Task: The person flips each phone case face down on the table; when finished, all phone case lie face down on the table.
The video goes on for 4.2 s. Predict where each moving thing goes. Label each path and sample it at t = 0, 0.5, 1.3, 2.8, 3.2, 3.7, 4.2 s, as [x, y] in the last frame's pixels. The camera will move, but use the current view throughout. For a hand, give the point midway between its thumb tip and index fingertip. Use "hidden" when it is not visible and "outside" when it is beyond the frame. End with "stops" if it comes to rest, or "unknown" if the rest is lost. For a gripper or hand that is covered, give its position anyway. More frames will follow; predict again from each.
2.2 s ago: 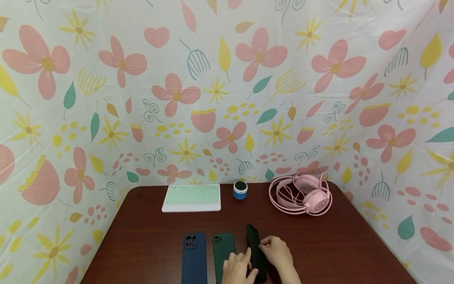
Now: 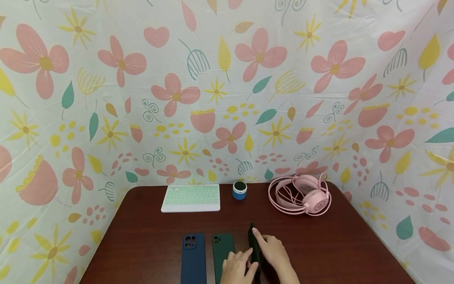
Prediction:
left hand: [263, 257] [260, 262] [265, 270] [265, 267] [263, 264] stops

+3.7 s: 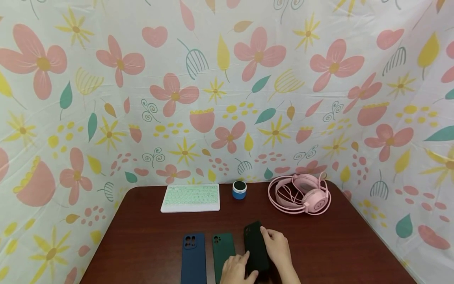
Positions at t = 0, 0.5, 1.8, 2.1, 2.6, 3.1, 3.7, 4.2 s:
left hand: [262, 261] [262, 261] [257, 260] [257, 261] [257, 264] [256, 266] [256, 265] [259, 271]
right hand: [269, 230] [269, 230] [269, 234] [268, 239] [268, 244] [269, 247] [270, 252] [271, 253]

